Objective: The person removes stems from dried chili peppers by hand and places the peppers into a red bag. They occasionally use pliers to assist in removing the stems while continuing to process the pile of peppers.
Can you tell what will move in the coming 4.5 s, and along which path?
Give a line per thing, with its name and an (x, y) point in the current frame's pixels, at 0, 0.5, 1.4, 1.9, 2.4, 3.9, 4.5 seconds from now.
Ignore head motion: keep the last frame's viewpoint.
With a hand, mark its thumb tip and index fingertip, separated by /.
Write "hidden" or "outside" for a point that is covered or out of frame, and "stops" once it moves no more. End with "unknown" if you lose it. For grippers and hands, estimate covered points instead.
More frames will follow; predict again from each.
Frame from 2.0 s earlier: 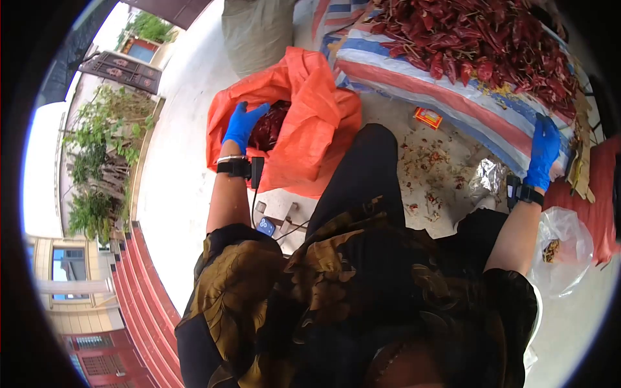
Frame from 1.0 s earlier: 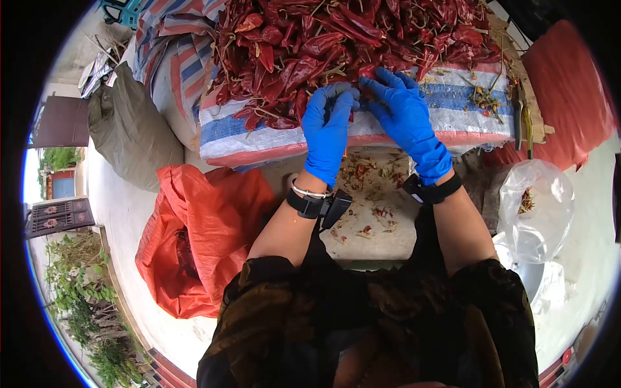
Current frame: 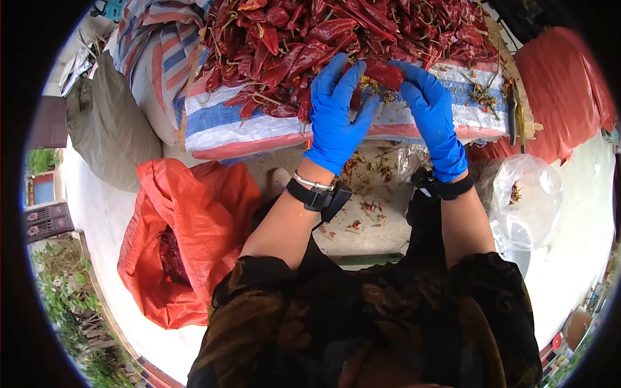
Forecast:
bunch of dried red chili peppers: (383, 75) (382, 92) (380, 112) (350, 91) (341, 90) (353, 90) (358, 96)
left hand: (368, 96)/(360, 65) (389, 102)/(382, 80) (392, 117)/(388, 106) (372, 93)/(369, 83) (361, 92)/(361, 84) (372, 94)/(372, 85) (380, 98)/(378, 86)
right hand: (407, 85)/(400, 67) (403, 99)/(397, 84) (397, 98)/(393, 93) (431, 77)/(442, 56) (417, 74)/(412, 67) (390, 93)/(385, 82) (400, 92)/(395, 94)

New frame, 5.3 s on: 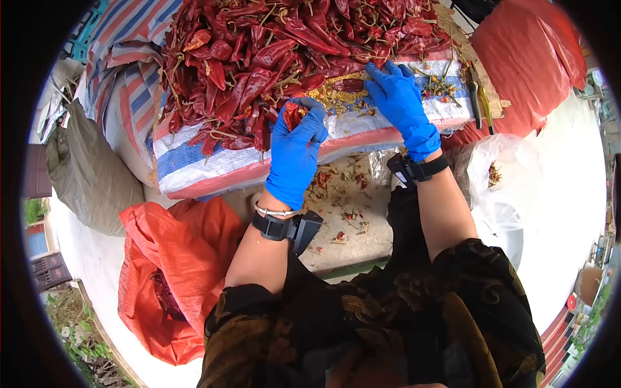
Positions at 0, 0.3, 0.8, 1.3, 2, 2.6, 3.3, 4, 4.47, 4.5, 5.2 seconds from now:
bunch of dried red chili peppers: (294, 114) (287, 114) (285, 112) (314, 116) (333, 130) (279, 118) (292, 134) (296, 132) (261, 132) (261, 133) (295, 132)
left hand: (314, 110)/(313, 103) (308, 111)/(308, 104) (301, 103)/(304, 90) (327, 115)/(321, 103) (347, 133)/(342, 117) (309, 111)/(296, 99) (288, 105)/(291, 104) (280, 106)/(293, 105) (245, 115)/(248, 103) (247, 115)/(248, 104) (286, 106)/(295, 97)
right hand: (369, 85)/(371, 68) (393, 72)/(395, 65) (344, 100)/(338, 76) (340, 107)/(338, 93) (356, 105)/(348, 106) (433, 69)/(440, 55) (357, 80)/(353, 77) (349, 90)/(327, 108) (306, 130)/(302, 101) (306, 131)/(302, 103) (326, 121)/(313, 106)

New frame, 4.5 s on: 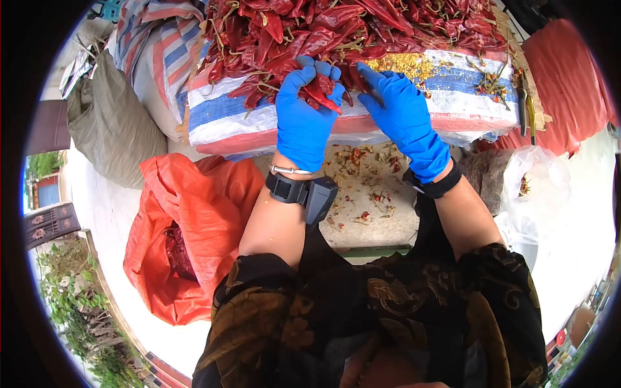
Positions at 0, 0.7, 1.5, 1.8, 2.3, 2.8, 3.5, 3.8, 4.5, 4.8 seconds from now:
bunch of dried red chili peppers: (320, 91) (355, 98) (377, 94) (373, 89) (356, 83) (354, 82) (365, 94) (336, 140) (307, 383) outside
pliers with yellow and black handles: (525, 105) (525, 105) (525, 105) (525, 105) (525, 105) (525, 105) (525, 105) (525, 103) (543, 331) outside
left hand: (308, 70)/(309, 59) (351, 69)/(360, 62) (391, 96)/(385, 82) (395, 96)/(386, 84) (380, 84)/(366, 79) (379, 86)/(361, 73) (358, 80)/(378, 65) (359, 147)/(371, 121) outside/(335, 376) outside
right hand: (363, 100)/(364, 71) (390, 92)/(382, 73) (396, 82)/(392, 66) (407, 75)/(405, 73) (485, 57)/(476, 47) (468, 73)/(479, 79) (534, 109)/(541, 110) (528, 108)/(532, 108) (543, 292)/(542, 267) outside

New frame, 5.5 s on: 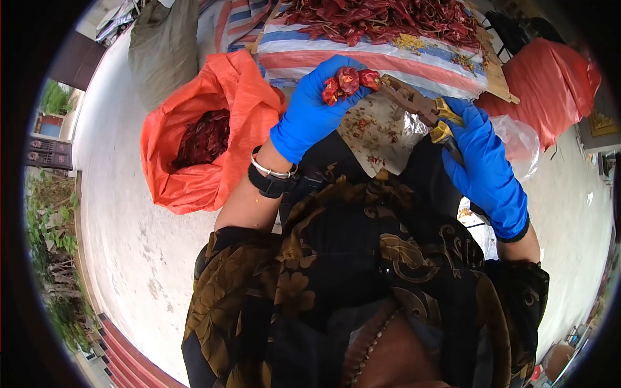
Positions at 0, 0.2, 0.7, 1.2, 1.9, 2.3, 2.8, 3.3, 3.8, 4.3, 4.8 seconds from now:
bunch of dried red chili peppers: (348, 83) (353, 86) (365, 100) (351, 86) (369, 106) (371, 114) (348, 97) (346, 91) (357, 112) (364, 116) (368, 121)
pliers with yellow and black handles: (430, 113) (432, 114) (432, 122) (439, 116) (432, 125) (428, 130) (435, 130) (432, 122) (421, 126) (420, 130) (431, 142)
left hand: (363, 91)/(361, 71) (365, 95)/(365, 72) (356, 104)/(374, 83) (365, 96)/(359, 75) (362, 107)/(377, 86) (353, 116)/(381, 93) (365, 103)/(359, 83) (367, 92)/(360, 82) (360, 110)/(368, 90) (356, 115)/(376, 97) (360, 123)/(374, 103)
right hand: (452, 148)/(444, 116) (453, 146)/(447, 119) (453, 149)/(452, 128) (438, 149)/(446, 127) (448, 145)/(447, 126) (443, 156)/(449, 135) (444, 165)/(442, 139) (446, 152)/(444, 124) (442, 157)/(438, 129) (438, 159)/(441, 135) (441, 172)/(441, 157)

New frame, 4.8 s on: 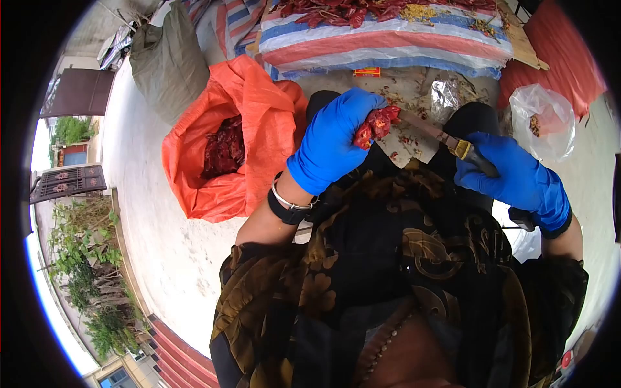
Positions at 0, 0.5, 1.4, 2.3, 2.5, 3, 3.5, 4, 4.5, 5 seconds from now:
bunch of dried red chili peppers: (376, 125) (341, 99) hidden hidden hidden hidden hidden hidden hidden hidden
pliers with yellow and black handles: (452, 144) (486, 145) (521, 94) (528, 50) stops
handful of chili stems: (483, 28) (483, 28) (483, 28) (483, 28) (483, 28) (483, 28) (491, 33) (518, 10) (534, 118) hidden
left hand: (370, 128)/(380, 104) (349, 103)/(344, 88) (195, 119)/(185, 117) (425, 35)/(419, 19) (448, 60)/(446, 45) (445, 49)/(445, 44) (437, 53)/(439, 48) (437, 48)/(436, 46) (436, 56)/(436, 55) (436, 57)/(437, 53)
right hand: (466, 180)/(467, 159) (504, 179)/(503, 151) (524, 123)/(518, 117) (522, 58)/(523, 60) (519, 48)/(526, 50) (493, 15)/(502, 17) (495, 23)/(499, 27) (522, 12)/(522, 12) (535, 113)/(538, 121) (542, 97)/(545, 96)

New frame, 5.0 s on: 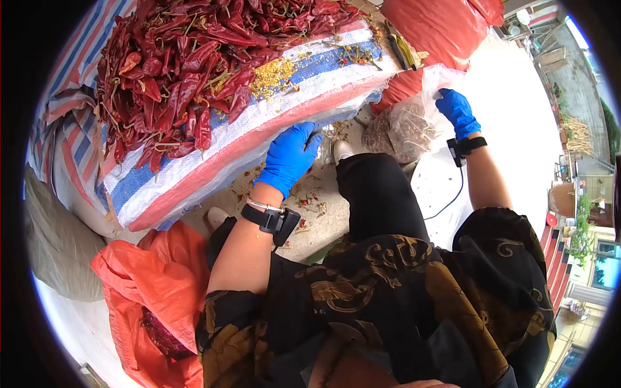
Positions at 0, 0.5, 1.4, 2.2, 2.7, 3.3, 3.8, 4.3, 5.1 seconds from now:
small clump of chili stem scraps: (357, 56) (350, 53) (363, 29) (436, 28) (433, 106) hidden hidden hidden hidden
left hand: (318, 137)/(315, 129) (322, 140)/(319, 131) (323, 140)/(319, 135) (327, 140)/(324, 133) (328, 144)/(324, 137) (324, 144)/(318, 137) (318, 144)/(314, 138) (292, 119)/(288, 114) (245, 108)/(229, 99)
right hand: (436, 100)/(438, 96) (335, 64)/(363, 30) (361, 32)/(362, 25) (435, 40)/(437, 33) (428, 105)/(437, 102) (421, 107)/(422, 110) (420, 109)/(422, 110) (394, 54)/(394, 31) (257, 62)/(237, 51)

